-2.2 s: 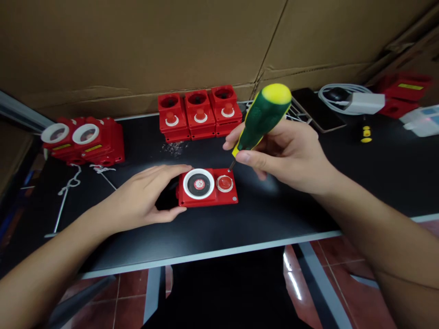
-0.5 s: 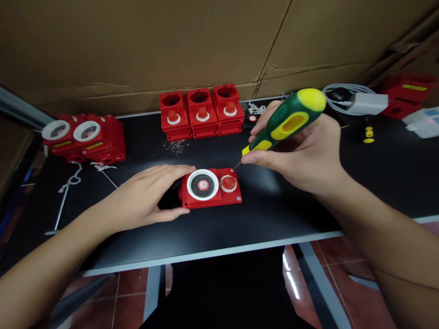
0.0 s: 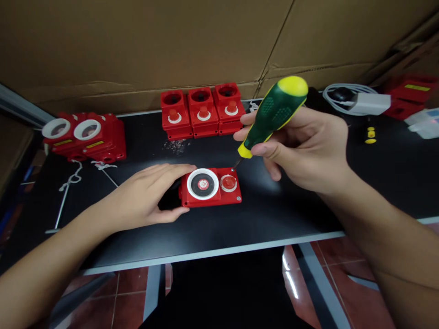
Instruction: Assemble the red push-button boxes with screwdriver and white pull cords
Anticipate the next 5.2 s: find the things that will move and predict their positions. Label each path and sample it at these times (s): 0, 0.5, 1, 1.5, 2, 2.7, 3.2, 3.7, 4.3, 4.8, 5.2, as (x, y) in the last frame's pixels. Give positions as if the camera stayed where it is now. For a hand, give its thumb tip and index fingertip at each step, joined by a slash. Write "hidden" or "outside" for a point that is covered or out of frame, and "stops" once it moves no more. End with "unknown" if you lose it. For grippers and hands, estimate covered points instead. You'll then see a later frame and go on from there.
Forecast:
green and yellow screwdriver: (270, 116) (274, 123) (274, 125) (274, 127) (277, 124) (261, 122) (270, 128) (259, 117) (281, 124) (263, 118) (279, 124)
right hand: (237, 153)/(239, 135) (231, 171)/(245, 145) (231, 174)/(256, 152) (239, 169)/(244, 146) (234, 172)/(246, 138) (239, 160)/(235, 143) (232, 175)/(246, 155) (240, 156)/(231, 132) (231, 176)/(239, 155) (240, 159)/(230, 136) (232, 173)/(235, 154)

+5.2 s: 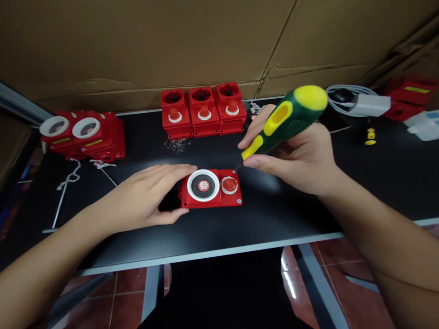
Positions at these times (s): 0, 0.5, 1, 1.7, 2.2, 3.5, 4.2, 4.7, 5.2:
green and yellow screwdriver: (281, 123) (279, 122) (288, 126) (280, 122) (291, 122) (283, 119) (283, 117) (286, 123) (295, 123)
right hand: (233, 173)/(237, 154) (239, 166)/(238, 139) (241, 169)/(237, 159) (239, 165)/(242, 135) (234, 173)/(239, 142) (235, 168)/(238, 141) (234, 172)/(239, 147) (250, 157)/(235, 142) (252, 140)/(268, 145)

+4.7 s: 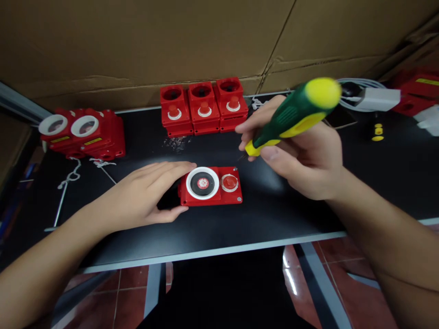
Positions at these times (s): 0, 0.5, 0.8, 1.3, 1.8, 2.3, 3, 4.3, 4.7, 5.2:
green and yellow screwdriver: (289, 118) (299, 119) (251, 161) (247, 173) (311, 81) (303, 88) (348, 44) (290, 137) (295, 149) (296, 145)
red push-button box with white ring and black disc: (211, 186) (211, 186) (211, 186) (211, 187) (210, 186) (210, 185) (207, 178) (205, 173) stops
left hand: (185, 203)/(197, 171) (185, 203)/(198, 171) (184, 202)/(197, 171) (183, 203)/(197, 171) (185, 204)/(195, 171) (187, 204)/(192, 167) (186, 197)/(190, 161) (187, 196)/(187, 158) stops
right hand: (251, 154)/(235, 139) (253, 137)/(270, 141) (233, 171)/(243, 170) (239, 174)/(240, 176) (276, 99)/(295, 97) (276, 103)/(300, 93) (266, 88)/(264, 96) (235, 176)/(240, 163) (233, 187)/(243, 172) (233, 181)/(242, 171)

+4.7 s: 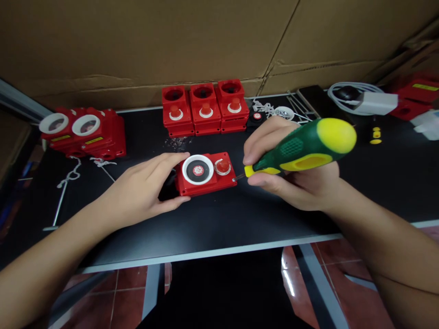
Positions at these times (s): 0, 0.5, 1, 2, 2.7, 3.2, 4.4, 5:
green and yellow screwdriver: (296, 151) (298, 147) (300, 145) (298, 135) (299, 136) (299, 143) (295, 139) (288, 132)
right hand: (235, 188)/(244, 173) (235, 182)/(244, 172) (233, 182)/(247, 169) (231, 178)/(252, 164) (234, 172)/(248, 166) (240, 185)/(246, 180) (236, 179)/(250, 163) (239, 183)/(251, 151)

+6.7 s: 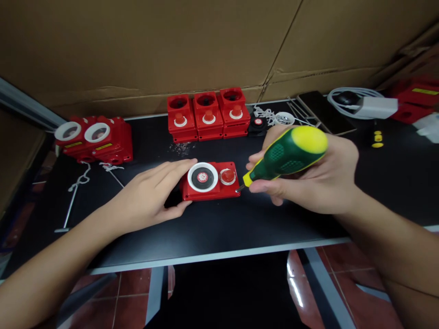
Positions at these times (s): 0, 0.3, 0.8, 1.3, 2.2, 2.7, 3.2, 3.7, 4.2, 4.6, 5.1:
green and yellow screwdriver: (282, 157) (275, 162) (287, 160) (287, 160) (293, 165) (286, 158) (278, 151) (287, 150) (278, 152) (292, 156) (294, 156)
left hand: (187, 197)/(197, 165) (187, 197)/(197, 166) (186, 197)/(197, 165) (186, 198)/(199, 165) (187, 199)/(198, 164) (194, 202)/(196, 165) (195, 203)/(195, 163) (191, 198)/(195, 162) (190, 197)/(194, 161) stops
right hand: (241, 204)/(251, 171) (248, 199)/(253, 194) (235, 204)/(251, 178) (241, 201)/(246, 182) (239, 208)/(255, 181) (242, 199)/(255, 174) (248, 188)/(241, 166) (239, 193)/(254, 169) (244, 188)/(245, 164) (244, 194)/(248, 176) (242, 197)/(263, 170)

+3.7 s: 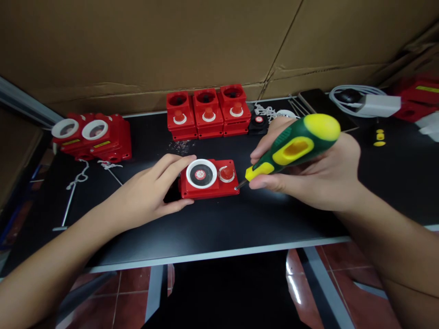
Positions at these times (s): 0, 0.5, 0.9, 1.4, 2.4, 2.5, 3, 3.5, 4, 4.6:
green and yellow screwdriver: (288, 148) (278, 150) (293, 154) (295, 154) (292, 151) (291, 149) (282, 147) (286, 141) (285, 138) (275, 140)
right hand: (238, 192)/(254, 168) (243, 186)/(244, 163) (243, 193)/(248, 175) (241, 196)/(262, 169) (241, 192)/(248, 171) (238, 196)/(250, 167) (242, 187)/(251, 160) (240, 189)/(239, 165) (242, 178)/(240, 169) (242, 184)/(246, 159)

